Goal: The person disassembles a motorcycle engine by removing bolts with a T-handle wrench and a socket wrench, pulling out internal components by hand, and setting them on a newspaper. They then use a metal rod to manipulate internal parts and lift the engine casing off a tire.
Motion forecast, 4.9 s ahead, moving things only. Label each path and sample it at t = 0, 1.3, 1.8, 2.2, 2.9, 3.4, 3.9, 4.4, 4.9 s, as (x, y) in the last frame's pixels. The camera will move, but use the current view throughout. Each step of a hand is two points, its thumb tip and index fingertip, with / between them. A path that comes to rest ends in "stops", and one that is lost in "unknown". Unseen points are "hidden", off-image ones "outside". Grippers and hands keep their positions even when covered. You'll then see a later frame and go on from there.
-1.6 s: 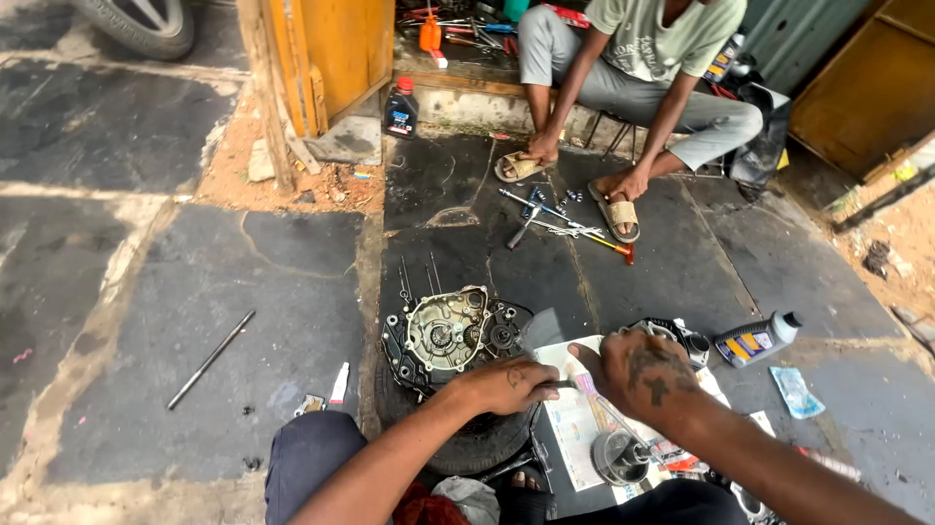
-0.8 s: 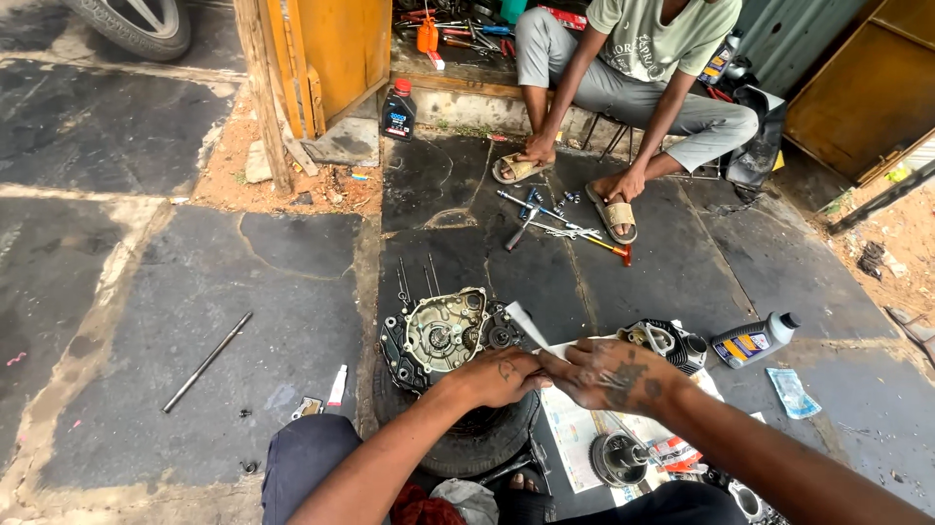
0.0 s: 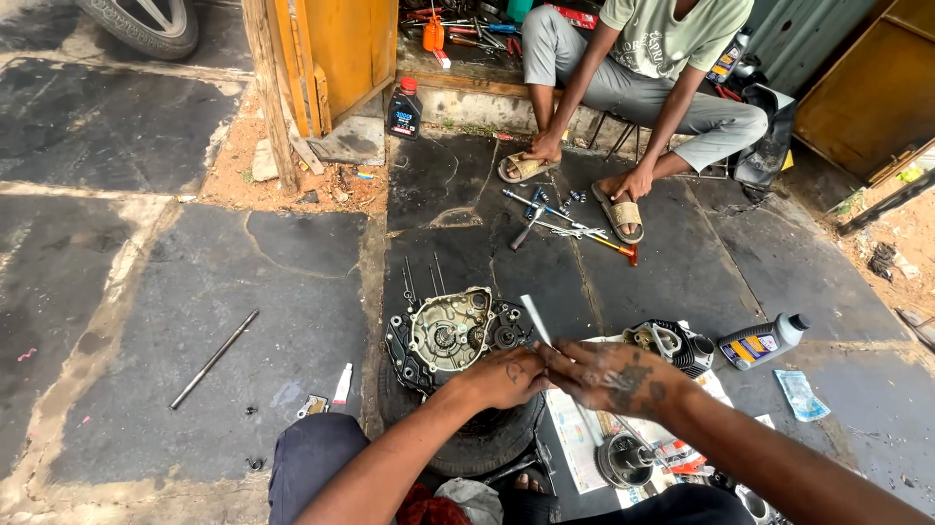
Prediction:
silver T-handle wrench: (557, 362) (563, 367) (555, 360) (579, 353) (596, 357) (604, 369) (602, 366) (595, 357) (595, 349)
left hand: (551, 382)/(546, 374) (556, 387)/(556, 369) (546, 382)/(538, 375) (581, 382)/(583, 372) (580, 379)/(583, 371) (588, 380)/(587, 380) (584, 373)/(587, 363) (586, 383)/(585, 375) (581, 369)/(583, 361)
right hand: (588, 366)/(540, 365) (568, 359)/(589, 371) (539, 374)/(573, 374) (595, 371)/(585, 355) (590, 363)/(602, 381) (602, 370)/(628, 380) (604, 400)/(626, 382) (617, 373)/(580, 354) (600, 393)/(581, 346)

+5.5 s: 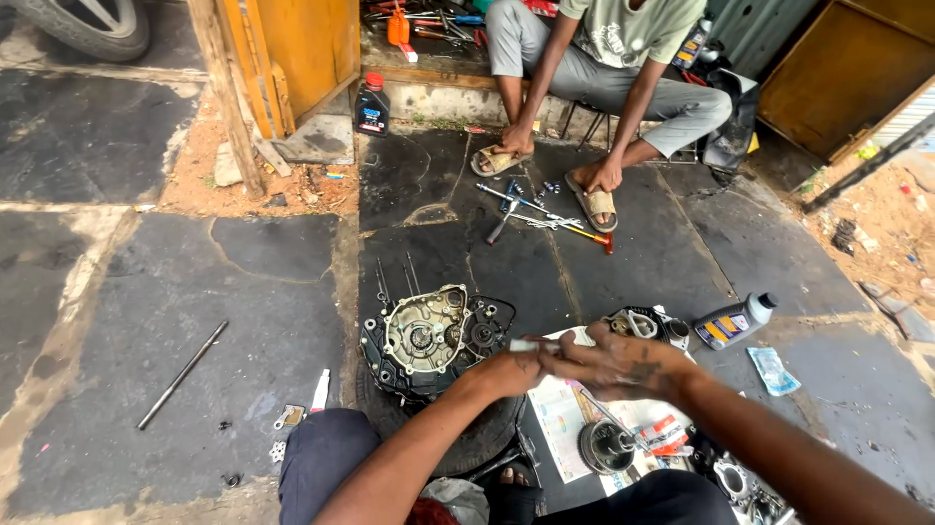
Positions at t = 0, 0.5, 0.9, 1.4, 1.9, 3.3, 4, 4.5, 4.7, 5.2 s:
silver T-handle wrench: (562, 349) (574, 347) (572, 337) (574, 313) (566, 324) (579, 309) (570, 306) (565, 308) (571, 290) (554, 288)
left hand: (550, 363)/(560, 360) (564, 363)/(557, 358) (556, 365)/(554, 358) (561, 320)/(562, 314) (551, 333)/(556, 326) (555, 325)/(557, 314) (558, 328)/(556, 322) (554, 325)/(551, 317) (550, 302)/(555, 289) (539, 298)/(542, 293)
right hand: (598, 391)/(542, 358) (602, 310)/(623, 380) (595, 362)/(547, 349) (592, 324)/(572, 309) (576, 330)/(561, 318) (589, 281)/(616, 312) (597, 306)/(564, 296) (584, 328)/(565, 307) (592, 293)/(563, 280) (573, 293)/(555, 284)

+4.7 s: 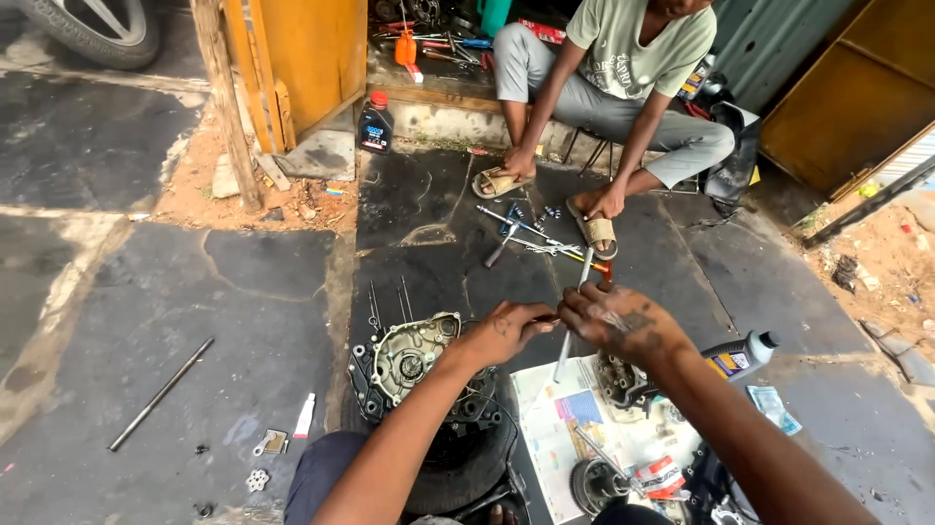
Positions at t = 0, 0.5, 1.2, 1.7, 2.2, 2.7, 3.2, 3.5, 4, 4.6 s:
silver T-handle wrench: (573, 315) (555, 312) (549, 298) (549, 285) (552, 296) (578, 324) (566, 309) (556, 278) (557, 294) (544, 285)
left hand: (550, 326)/(556, 312) (539, 322)/(543, 316) (539, 317)/(541, 311) (544, 298)/(539, 288) (554, 311)/(517, 240) (549, 336)/(555, 332) (552, 324)/(544, 320) (541, 297)/(538, 295) (538, 305)/(538, 307) (532, 300)/(531, 307)
right hand: (594, 319)/(565, 304) (574, 318)/(557, 307) (542, 313)/(532, 285) (669, 259)/(621, 307) (677, 302)/(650, 320) (565, 306)/(556, 318) (583, 313)/(567, 307) (566, 320)/(593, 375) (587, 293)/(559, 285) (572, 282)/(571, 279)

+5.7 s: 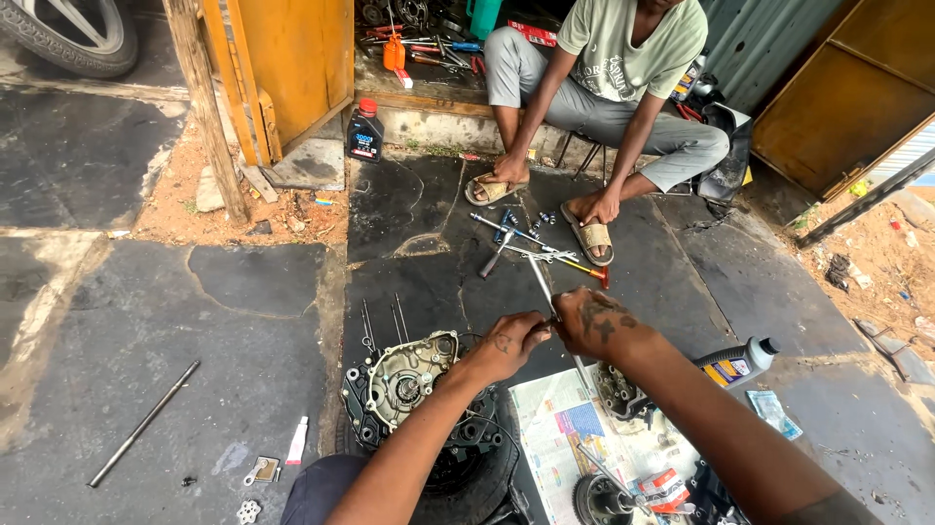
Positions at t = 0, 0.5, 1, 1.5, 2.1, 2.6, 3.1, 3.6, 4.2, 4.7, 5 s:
silver T-handle wrench: (558, 316) (548, 317) (551, 320) (560, 332) (549, 311) (590, 342) (551, 321) (526, 325) (537, 292) (563, 288) (565, 293)
left hand: (546, 334)/(542, 331) (542, 334)/(547, 319) (542, 334)/(535, 334) (393, 339)/(422, 319) (358, 411)/(379, 340) (377, 452)/(383, 343) (385, 448)/(394, 342) (391, 357)/(387, 339) (562, 281)/(546, 273) (590, 285)/(558, 274) (577, 270)/(550, 285)
right hand: (555, 328)/(561, 315) (568, 330)/(558, 319) (584, 328)/(548, 310) (530, 348)/(556, 312) (532, 286)/(551, 300) (577, 308)/(585, 317) (522, 314)/(537, 298) (508, 305)/(536, 310) (527, 290)/(532, 290) (540, 282)/(538, 279) (554, 283)/(558, 286)

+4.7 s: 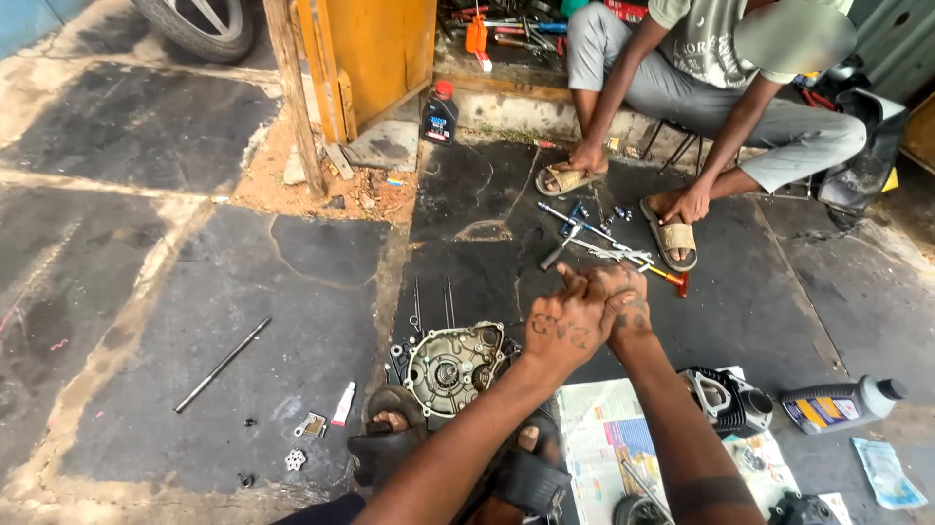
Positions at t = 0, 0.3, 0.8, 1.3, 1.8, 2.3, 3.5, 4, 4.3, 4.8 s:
silver T-handle wrench: (596, 296) (600, 302) (606, 305) (598, 305) (596, 304) (606, 319) (617, 330) (571, 325) (550, 334) (548, 340)
left hand: (623, 297)/(590, 279) (610, 278)/(582, 291) (607, 317)/(575, 310) (595, 265)/(567, 292) (585, 263)/(567, 286) (593, 269)/(571, 284) (630, 268)/(599, 272) (497, 377)/(515, 337) (500, 370)/(509, 358) (496, 348)/(504, 340)
right hand: (574, 286)/(573, 283) (593, 289)/(598, 294) (603, 321)/(608, 291) (582, 317)/(618, 316) (580, 313)/(611, 309) (594, 353)/(605, 347) (605, 353)/(593, 336) (551, 324)/(552, 310) (531, 337)/(518, 318) (506, 345)/(535, 349)

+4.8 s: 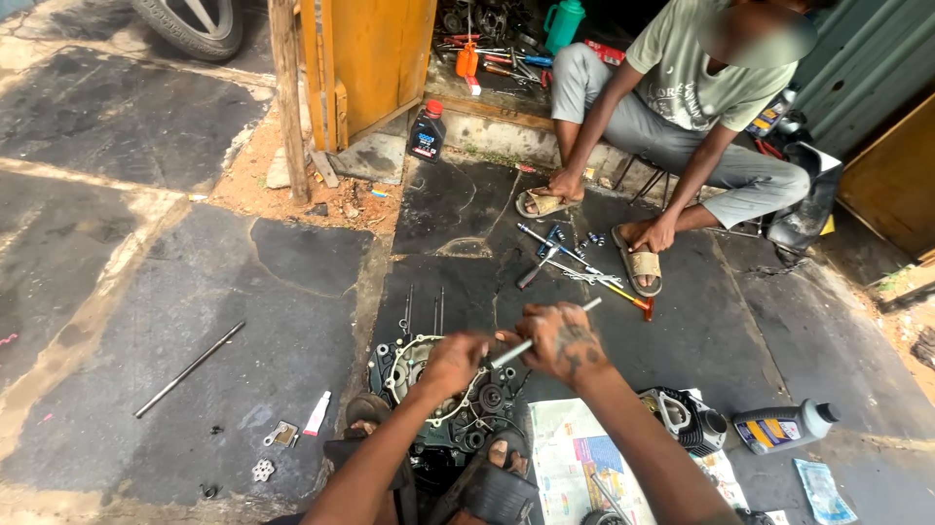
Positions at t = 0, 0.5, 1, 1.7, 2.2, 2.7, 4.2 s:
silver T-handle wrench: (538, 338) (555, 318) (542, 309) (541, 317) (550, 334) (545, 333) (519, 332)
left hand: (487, 346)/(493, 339) (549, 321)/(527, 321) (535, 245)/(500, 263) (539, 273)/(513, 272) (551, 273)/(538, 270) (535, 254)/(510, 258) (488, 354)/(498, 337)
right hand: (501, 340)/(527, 345) (537, 346)/(561, 324) (514, 310)/(545, 315) (549, 358)/(532, 339) (531, 352)/(521, 351) (540, 362)/(530, 347) (516, 345)/(517, 330)

